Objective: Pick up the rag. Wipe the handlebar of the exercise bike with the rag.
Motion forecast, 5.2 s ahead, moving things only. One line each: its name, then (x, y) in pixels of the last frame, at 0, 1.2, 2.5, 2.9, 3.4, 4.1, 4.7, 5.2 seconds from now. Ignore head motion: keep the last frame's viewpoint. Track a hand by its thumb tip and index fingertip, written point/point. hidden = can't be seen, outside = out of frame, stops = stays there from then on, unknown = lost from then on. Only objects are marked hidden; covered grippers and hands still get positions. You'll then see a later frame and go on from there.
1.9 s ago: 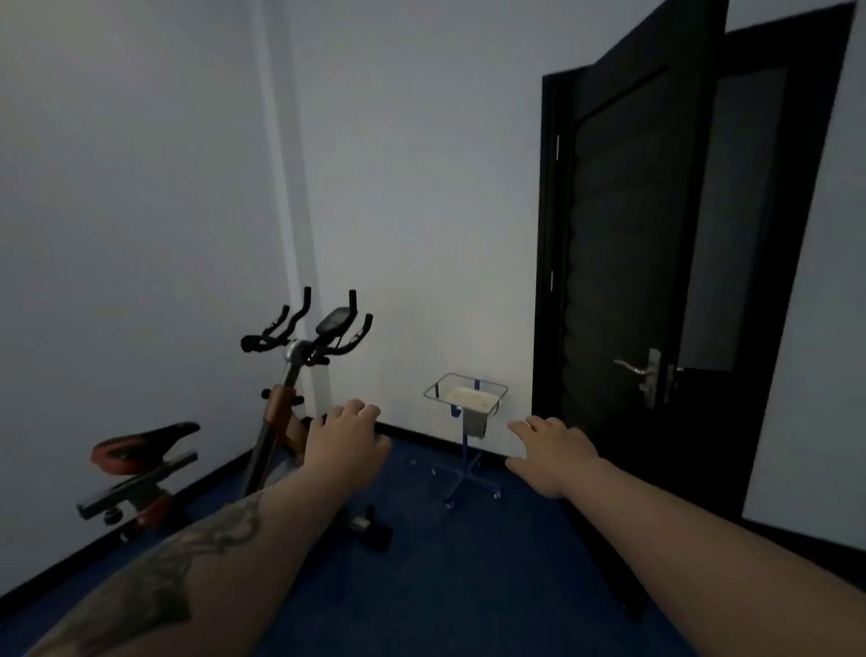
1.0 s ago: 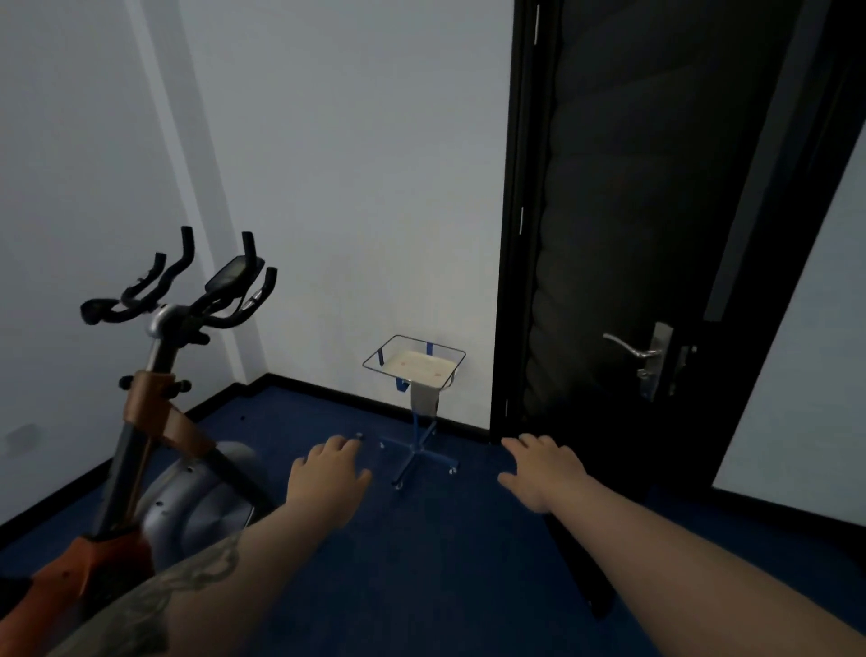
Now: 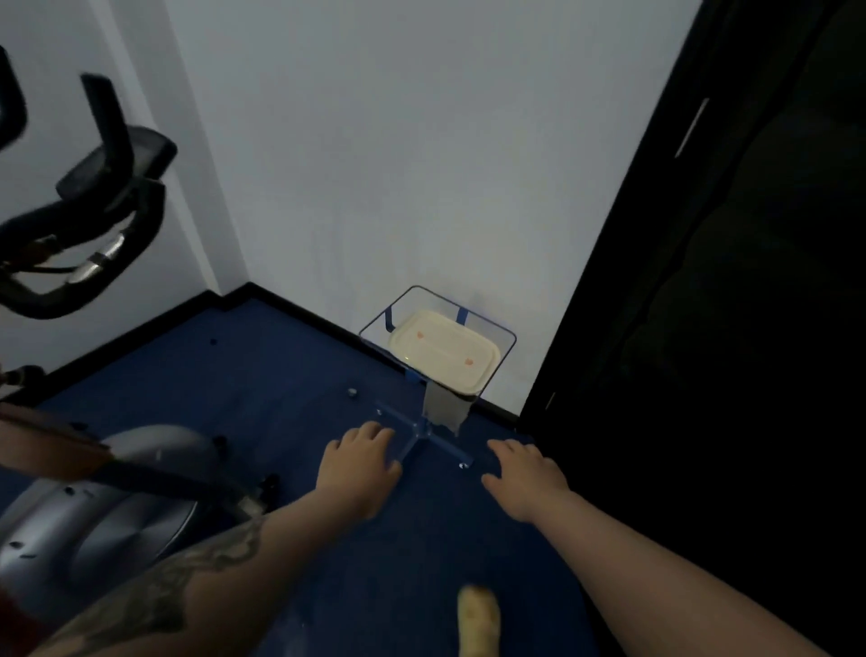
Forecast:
grey rag: (445, 408) (442, 401) outside outside hidden hidden outside outside
left hand: (397, 452)/(391, 422) (409, 414)/(399, 406) outside outside unknown
right hand: (480, 469)/(486, 434) (457, 400)/(459, 399) outside outside unknown

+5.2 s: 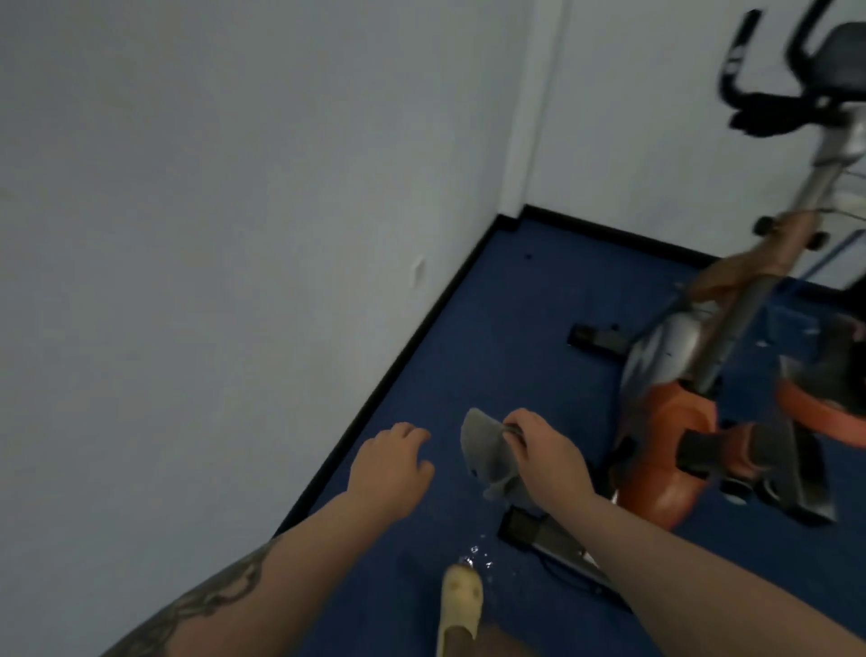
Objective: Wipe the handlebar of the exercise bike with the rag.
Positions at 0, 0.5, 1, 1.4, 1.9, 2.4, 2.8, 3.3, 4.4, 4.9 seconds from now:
grey rag: (489, 452) (564, 348) (599, 253) (682, 201) (796, 100) (763, 111) (760, 115) stops
left hand: (427, 454)/(427, 424) (502, 322)/(505, 307) (558, 223)/(568, 217) (653, 188)/(667, 181) (738, 89)/(753, 78) (762, 83)/(772, 87) (754, 88)/(772, 92) (756, 84)/(771, 93) (754, 100)/(763, 94) (751, 101)/(765, 82)
right hand: (507, 431)/(507, 437) (582, 337)/(580, 342) (621, 247)/(618, 248) (711, 191)/(706, 190) (825, 80)/(824, 80) (766, 101)/(771, 97) (771, 105)/(774, 100) (769, 109)/(777, 93) (759, 117)/(779, 99) (770, 108)/(782, 81)

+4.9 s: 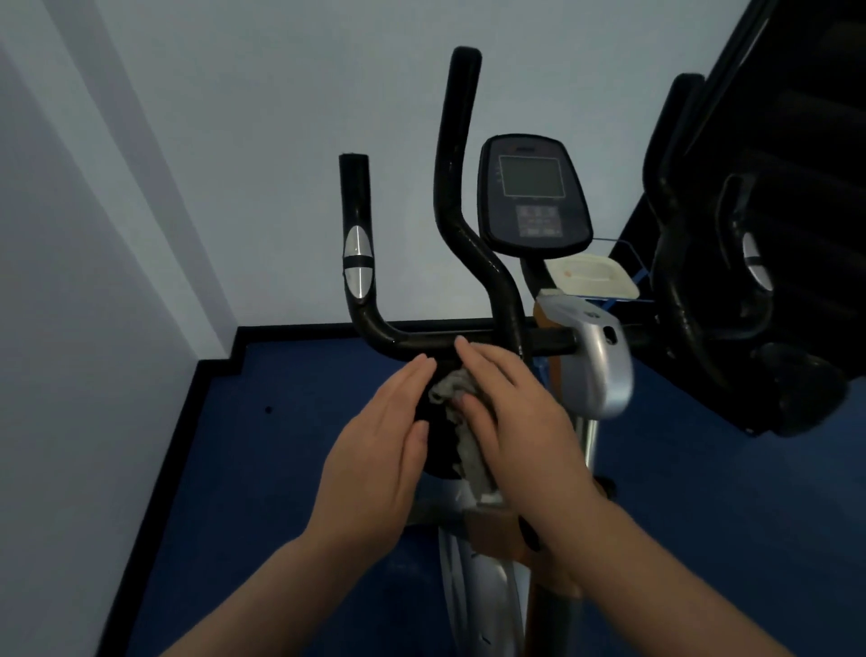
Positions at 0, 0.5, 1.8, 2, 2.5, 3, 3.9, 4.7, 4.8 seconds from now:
grey rag: (464, 427) (462, 424) (474, 430) (480, 424) (468, 433) (468, 414) (458, 404) (463, 412) (464, 427)
right hand: (463, 394)/(461, 333) (475, 426)/(483, 361) (450, 390)/(454, 384) (460, 412)/(480, 355) (468, 381)/(461, 341) (452, 356)/(437, 335) (460, 362)/(468, 323) (454, 362)/(447, 342) (470, 403)/(468, 367)

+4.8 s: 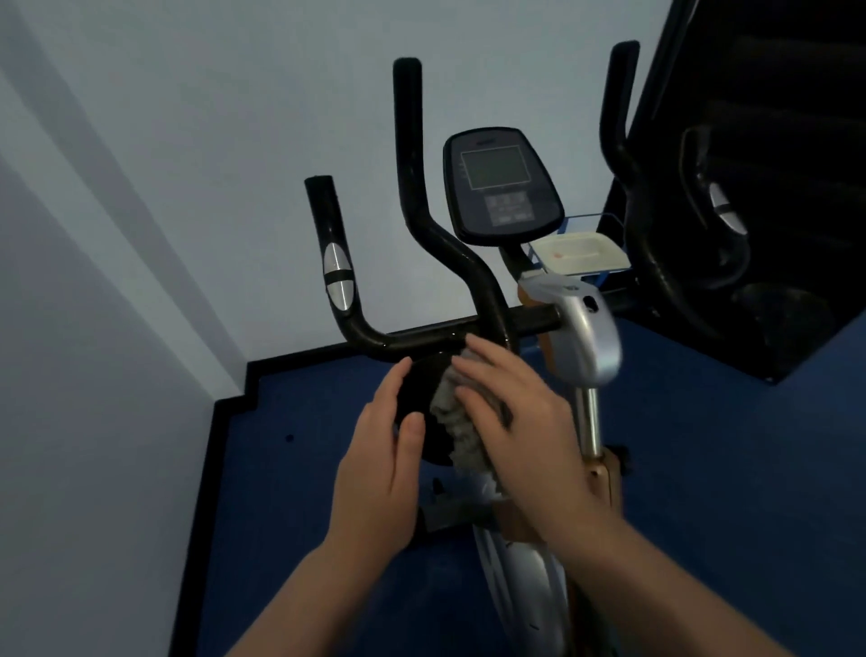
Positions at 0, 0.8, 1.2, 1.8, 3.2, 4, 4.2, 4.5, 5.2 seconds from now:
grey rag: (460, 413) (452, 401) (447, 401) (469, 419) (457, 416) (474, 394) (454, 425) (475, 380) (468, 390)
left hand: (416, 413)/(408, 359) (413, 413)/(406, 361) (415, 411)/(411, 359) (441, 353)/(472, 341) (436, 379)/(479, 345) (435, 380)/(476, 340) (431, 396)/(471, 339) (429, 395)/(471, 342) (420, 390)/(448, 330)
right hand: (462, 389)/(454, 356) (448, 364)/(437, 342) (458, 364)/(449, 331) (481, 397)/(497, 344) (487, 391)/(501, 368) (494, 355)/(518, 350) (490, 397)/(507, 389) (503, 340)/(509, 328) (489, 361)/(487, 346)

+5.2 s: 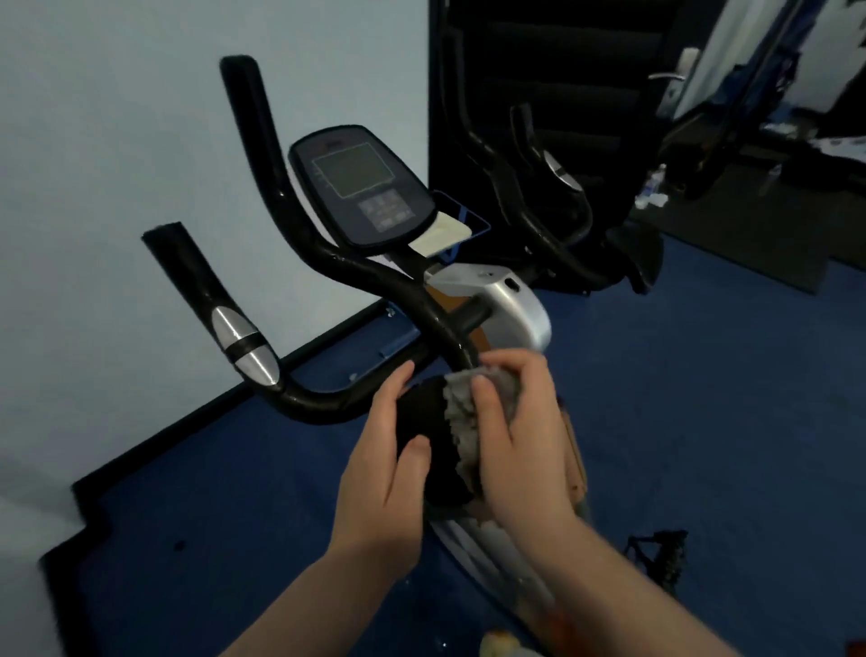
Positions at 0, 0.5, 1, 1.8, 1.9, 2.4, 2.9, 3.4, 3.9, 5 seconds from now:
grey rag: (470, 417) (446, 407) (446, 433) (455, 454) (458, 465) (448, 476) (453, 481) (418, 444) (435, 414) (465, 422)
left hand: (417, 440)/(414, 363) (409, 433)/(417, 393) (436, 456)/(415, 430) (455, 467)/(393, 447) (453, 468)/(390, 447) (464, 470)/(391, 442) (474, 474)/(398, 447) (486, 483)/(396, 437) (396, 406)/(399, 371) (395, 416)/(420, 385)
right hand: (474, 378)/(473, 366) (398, 390)/(417, 369) (382, 410)/(379, 422) (372, 490)/(398, 478) (398, 500)/(408, 489) (397, 500)/(405, 492) (394, 507)/(416, 493) (390, 432)/(364, 421) (441, 376)/(413, 371) (471, 391)/(452, 378)

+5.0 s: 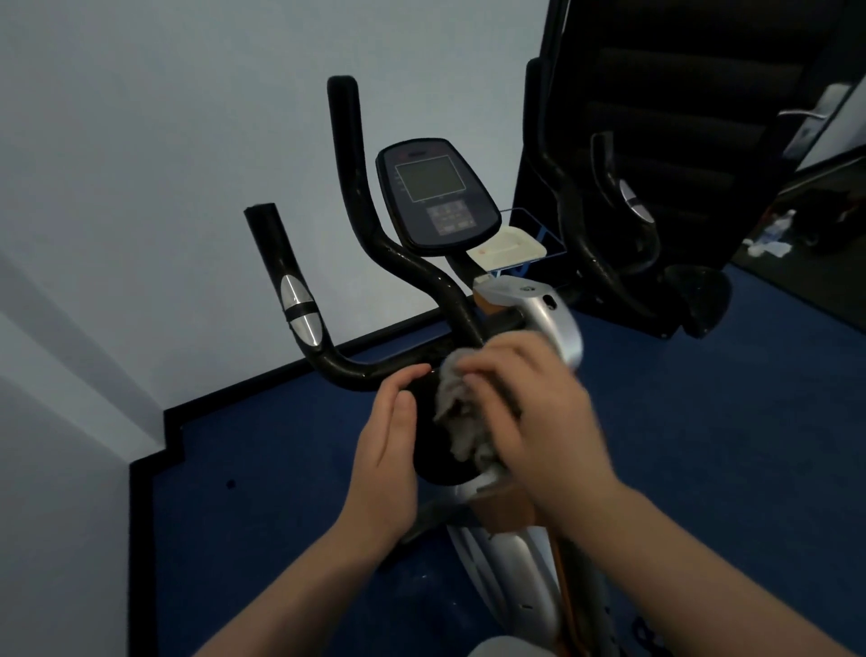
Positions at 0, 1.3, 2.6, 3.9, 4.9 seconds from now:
grey rag: (463, 409) (432, 408) (502, 400) (493, 452) (491, 305)
left hand: (404, 391)/(434, 371) (394, 395)/(432, 372) (405, 392)/(422, 363) (420, 380)/(449, 358) (417, 380)/(454, 359)
right hand: (472, 382)/(460, 369) (433, 401)/(415, 373) (510, 403)/(484, 376) (498, 412)/(494, 412) (482, 318)/(485, 278)

